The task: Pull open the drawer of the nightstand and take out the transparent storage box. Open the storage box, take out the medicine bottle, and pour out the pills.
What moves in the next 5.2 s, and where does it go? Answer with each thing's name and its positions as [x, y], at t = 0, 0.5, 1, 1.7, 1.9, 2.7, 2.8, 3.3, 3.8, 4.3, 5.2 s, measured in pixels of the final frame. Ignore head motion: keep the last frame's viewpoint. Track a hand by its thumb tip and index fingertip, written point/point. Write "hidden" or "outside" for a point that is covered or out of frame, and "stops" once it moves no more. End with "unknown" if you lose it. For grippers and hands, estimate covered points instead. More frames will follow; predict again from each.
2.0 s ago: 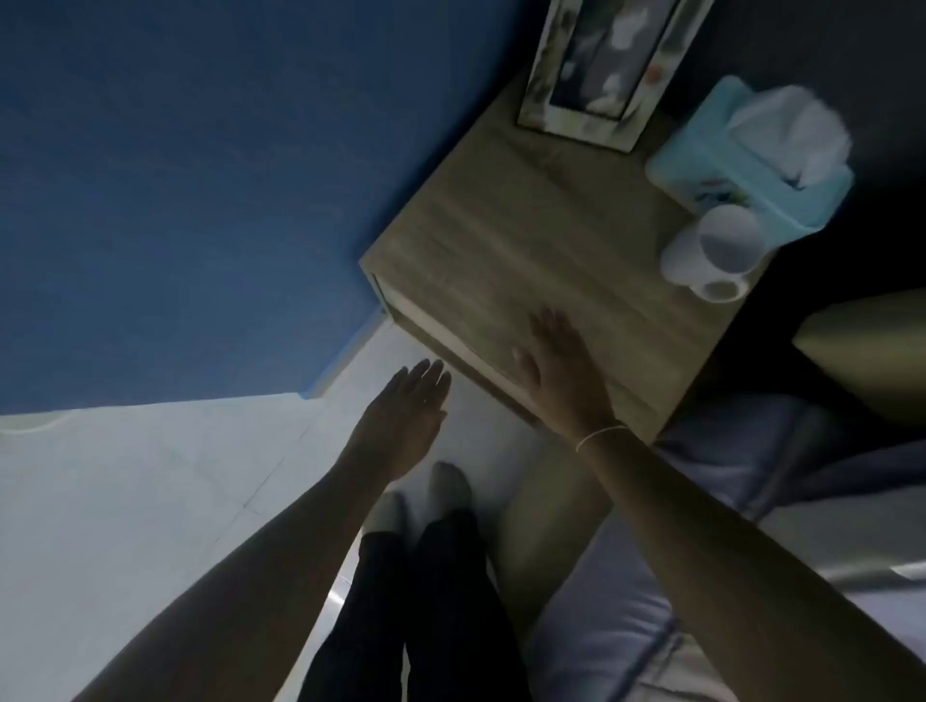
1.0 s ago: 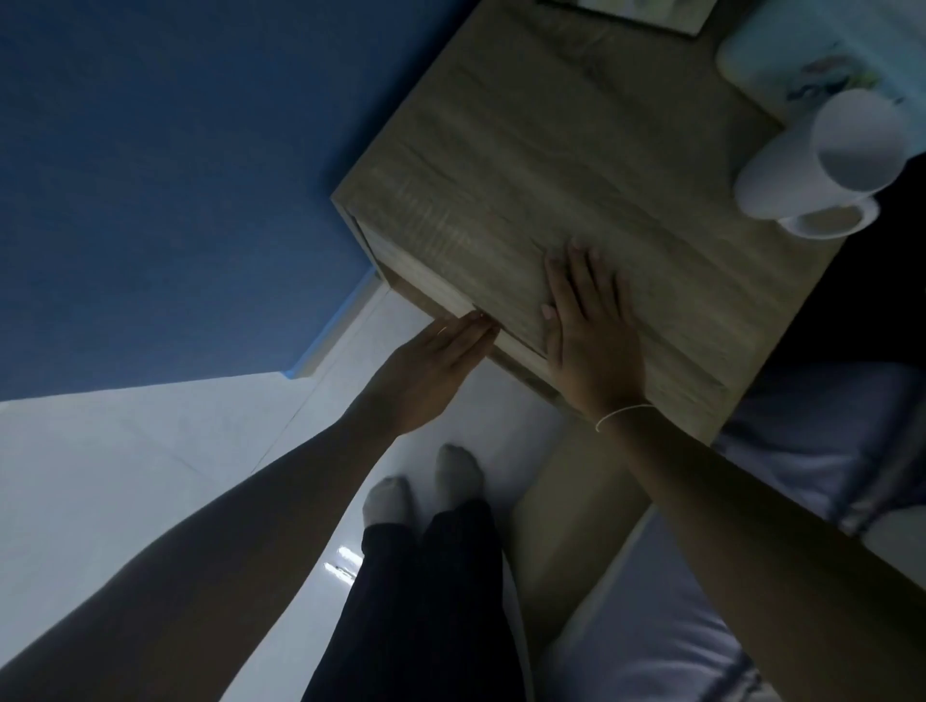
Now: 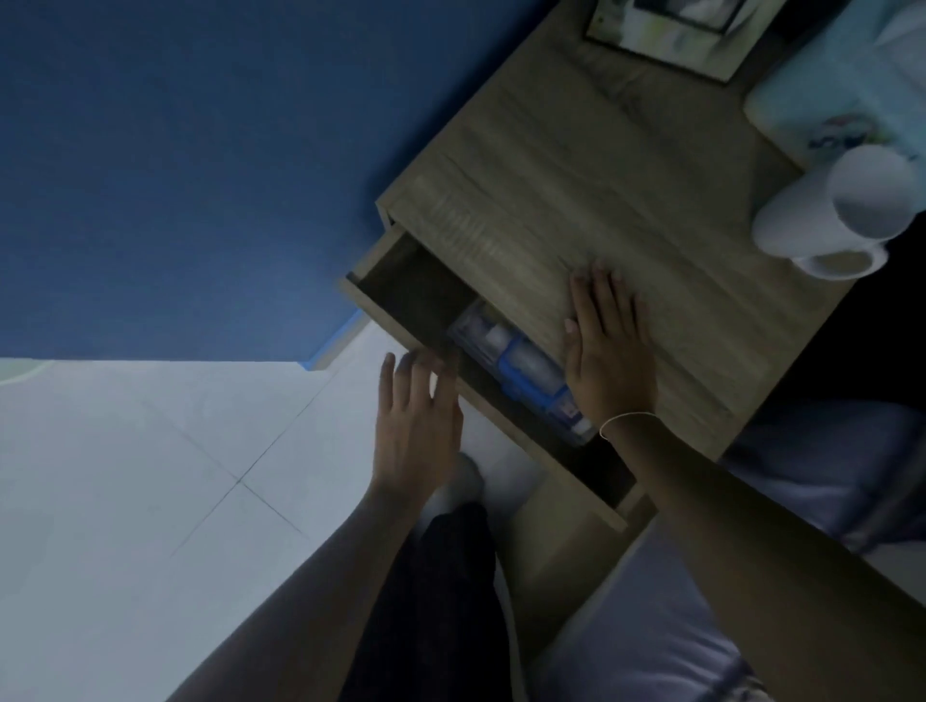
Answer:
wooden nightstand drawer: [489, 391] [486, 402] [508, 441] [491, 460] [508, 440] stops
transparent storage box with blue handle: [524, 372] [524, 372] [524, 372] [524, 372] [524, 372] [473, 408] [472, 408] [455, 403] [560, 300] [613, 288] [572, 235]
left hand: [448, 399]/[445, 353] [434, 366]/[394, 320] [418, 383]/[376, 340] [371, 445]/[322, 403] [371, 444]/[323, 405] [449, 377]/[416, 358] [454, 374]/[420, 359] [410, 337]/[362, 325] [497, 274]/[450, 250] [582, 343]/[557, 270] [544, 283]/[494, 214]
right hand: [573, 320]/[585, 273] [574, 323]/[583, 277] [579, 322]/[585, 275] [580, 323]/[590, 282] [580, 324]/[590, 283] [492, 522]/[498, 413] [495, 522]/[499, 415] [500, 536]/[500, 393] [629, 406]/[607, 268] [636, 367]/[695, 253] [601, 284]/[646, 168]

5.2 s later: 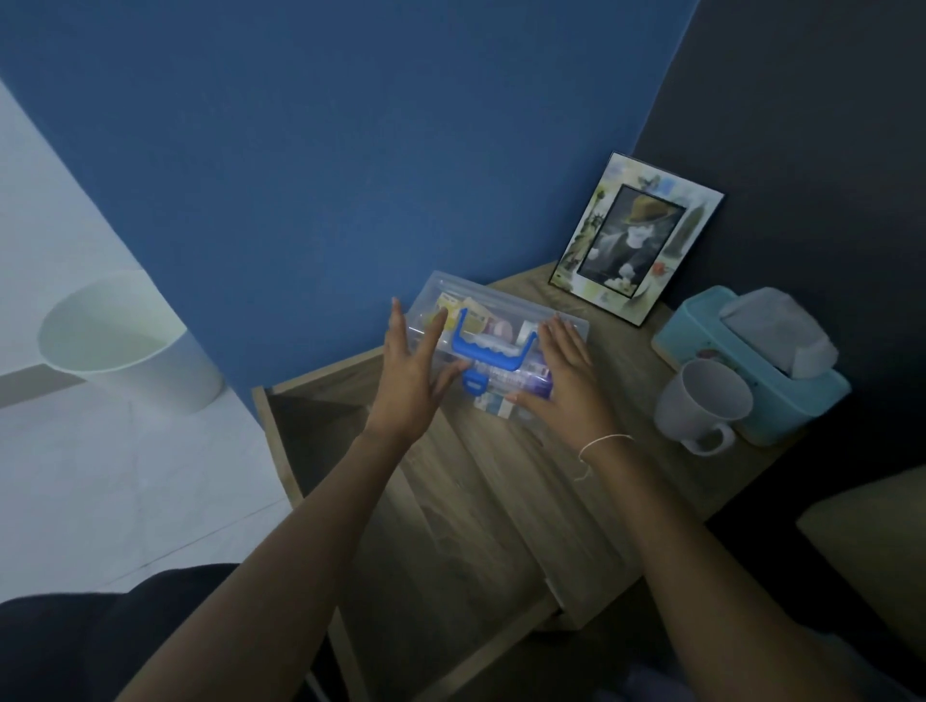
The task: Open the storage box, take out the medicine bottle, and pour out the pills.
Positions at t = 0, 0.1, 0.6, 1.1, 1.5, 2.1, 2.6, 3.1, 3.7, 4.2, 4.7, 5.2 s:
transparent storage box with blue handle: [495, 347] [497, 345] [518, 332] [514, 328] [514, 329] [518, 336] stops
pink bottle cap: [502, 330] [502, 330] [502, 330] [502, 330] [502, 330] [502, 330] [502, 330] [502, 330] [502, 330] [522, 337] [542, 345] [562, 352]
left hand: [463, 359]/[442, 308] [466, 355]/[444, 306] [481, 338]/[465, 293] [487, 341]/[481, 356] [488, 348]/[488, 357] [452, 311]/[423, 255] [466, 316]/[442, 283] [468, 323]/[443, 286] [484, 386]/[467, 339] [526, 312]/[535, 314] [533, 318]/[528, 314] [516, 339]/[519, 309]
right hand: [510, 387]/[543, 317] [514, 387]/[548, 318] [529, 372]/[565, 309] [530, 362]/[564, 306] [533, 363]/[565, 307] [577, 348]/[620, 322] [586, 288]/[633, 255] [579, 308]/[622, 277] [542, 457]/[571, 430] stops

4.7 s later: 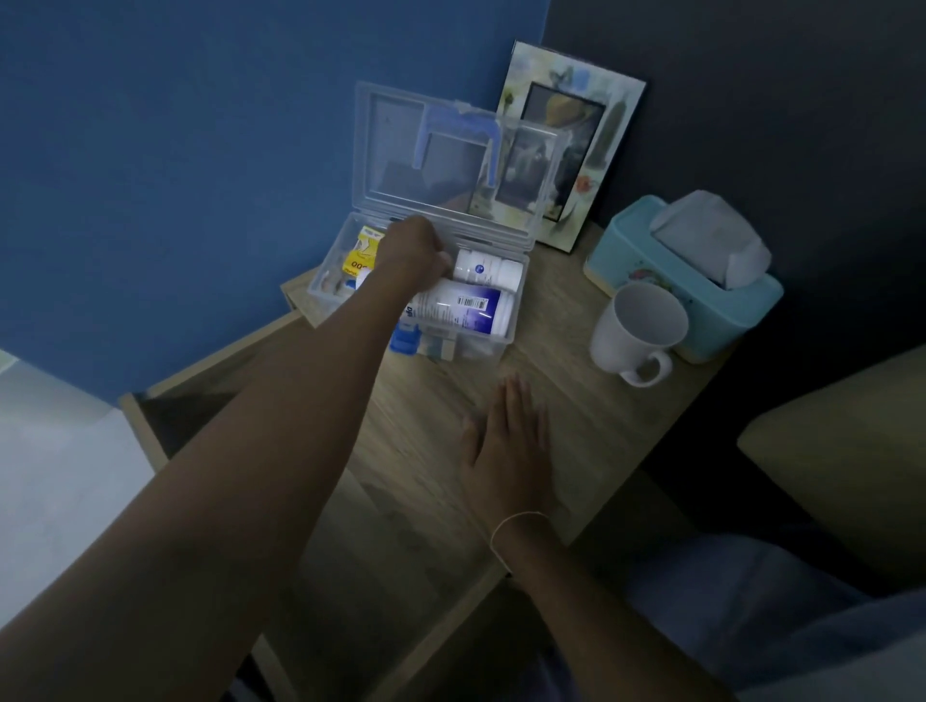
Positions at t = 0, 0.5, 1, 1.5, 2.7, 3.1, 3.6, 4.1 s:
small clear medicine bottle: hidden hidden [466, 461] [486, 469] [511, 459] [508, 464] [516, 464] [533, 481]
pink bottle cap: [414, 279] [402, 291] [468, 444] [487, 454] [508, 443] [503, 447] [470, 426] [476, 462]
left hand: [445, 261]/[440, 257] [411, 295]/[411, 256] [483, 472]/[477, 436] [501, 475]/[496, 449] [525, 467]/[512, 432] [507, 481]/[521, 436] [482, 448]/[474, 415] [492, 473]/[479, 440]
right hand: [471, 418]/[502, 381] [475, 421]/[504, 387] [480, 447]/[455, 450] [497, 459]/[468, 456] [523, 447]/[480, 451] [517, 452]/[488, 452] [514, 475]/[510, 439] [532, 479]/[530, 465]

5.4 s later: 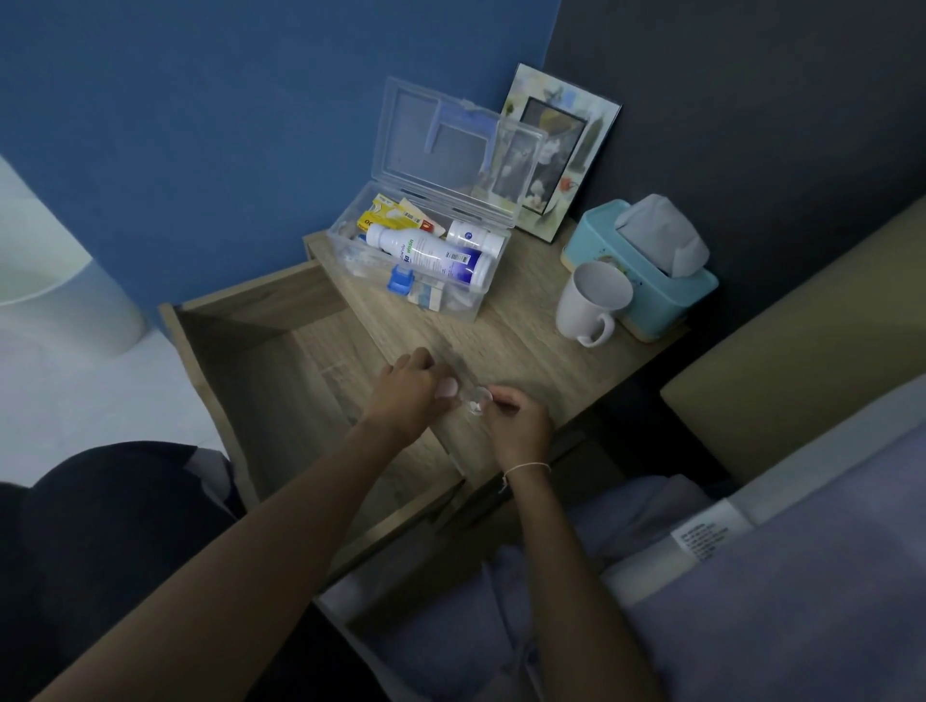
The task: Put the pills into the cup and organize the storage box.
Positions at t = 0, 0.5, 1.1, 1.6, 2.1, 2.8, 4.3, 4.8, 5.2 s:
white mug: [593, 301] [593, 301] [593, 301] [594, 295] [589, 300] [522, 353] [501, 359] stops
left hand: [457, 394]/[451, 371] [456, 394]/[451, 373] [432, 408]/[451, 383] [402, 383]/[414, 334] [401, 382]/[412, 335] [411, 377]/[413, 340] [381, 280]/[364, 228] [359, 276]/[356, 208] [365, 292]/[365, 221]
right hand: [481, 395]/[481, 389] [481, 399]/[483, 387] [458, 418]/[472, 396] [563, 313]/[619, 298] [583, 317]/[589, 330] [521, 381]/[528, 393] [487, 162]/[489, 146] [456, 276]/[449, 226] [458, 282]/[443, 240]

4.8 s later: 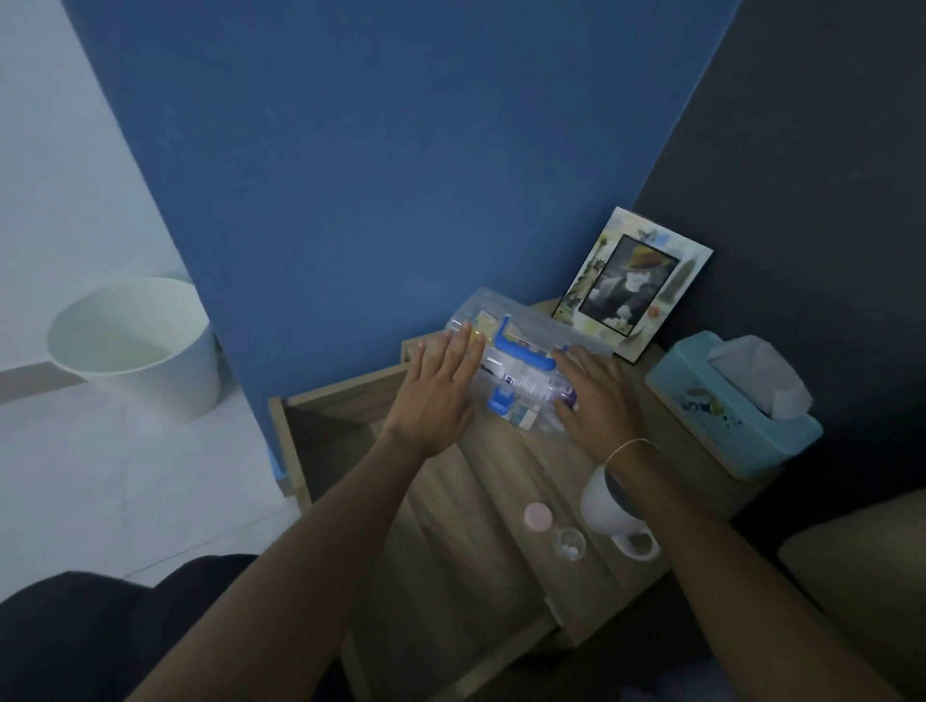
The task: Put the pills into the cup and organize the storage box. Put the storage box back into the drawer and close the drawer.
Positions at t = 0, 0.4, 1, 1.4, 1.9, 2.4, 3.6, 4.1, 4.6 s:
transparent storage box with blue handle: [524, 363] [523, 365] [525, 365] [525, 363] [523, 362] [523, 362] [522, 363] [525, 362] [467, 371]
left hand: [468, 396]/[475, 335] [469, 410]/[480, 345] [493, 402]/[484, 342] [506, 382]/[482, 347] [504, 404]/[480, 348] [502, 395]/[481, 347] [505, 392]/[459, 347] [470, 323]/[442, 312] [407, 319]/[395, 305]
right hand: [558, 401]/[555, 354] [561, 409]/[548, 366] [556, 410]/[554, 361] [556, 411]/[554, 363] [557, 410]/[552, 363] [554, 411]/[552, 364] [555, 379]/[558, 358] [556, 355]/[611, 354] [507, 387]/[539, 366]

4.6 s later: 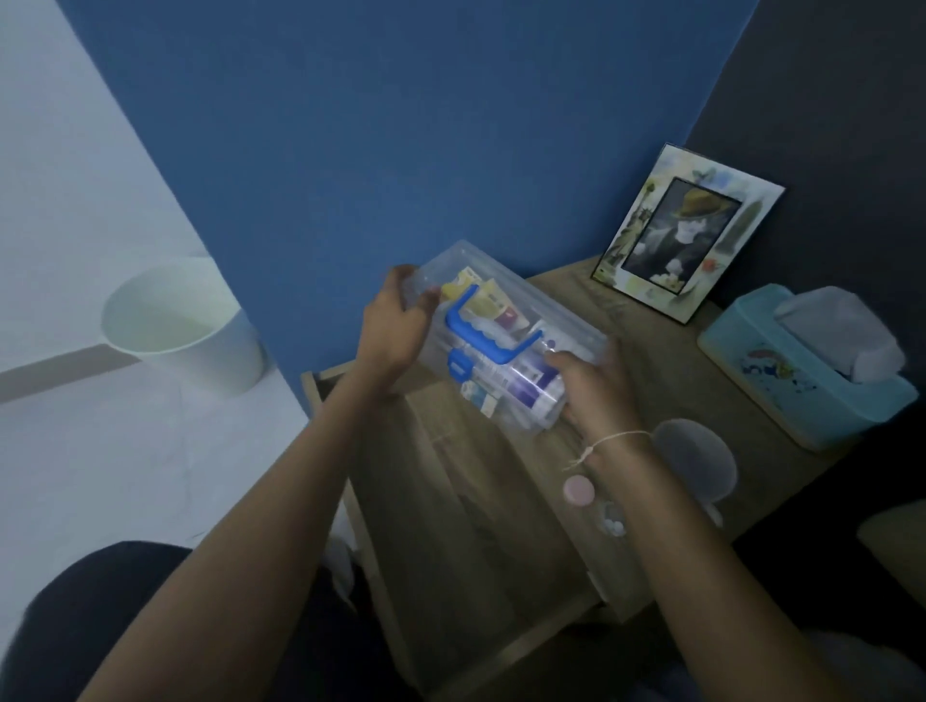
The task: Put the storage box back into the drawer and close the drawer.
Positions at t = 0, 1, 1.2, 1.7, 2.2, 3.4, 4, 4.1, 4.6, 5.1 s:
wooden nightstand drawer: [456, 510] [456, 510] [456, 510] [456, 510] [456, 510] [446, 503] [485, 484] [490, 482] [498, 479] [511, 474]
transparent storage box with blue handle: [499, 339] [432, 461] [429, 465] [425, 465] [485, 433] [485, 433] [485, 433] [485, 433] [485, 433] hidden
left hand: [432, 286]/[420, 270] [427, 407]/[398, 388] [424, 431]/[395, 398] [422, 428]/[404, 377] [415, 439]/[411, 397] [335, 408]/[324, 383] [422, 394]/[396, 363] [430, 396]/[408, 365] [457, 438]/[442, 368] [462, 429]/[455, 367]
right hand: [543, 355]/[579, 331] [436, 508]/[498, 467] [432, 509]/[491, 470] [429, 505]/[489, 463] [432, 511]/[472, 470] [493, 380]/[493, 348] stops

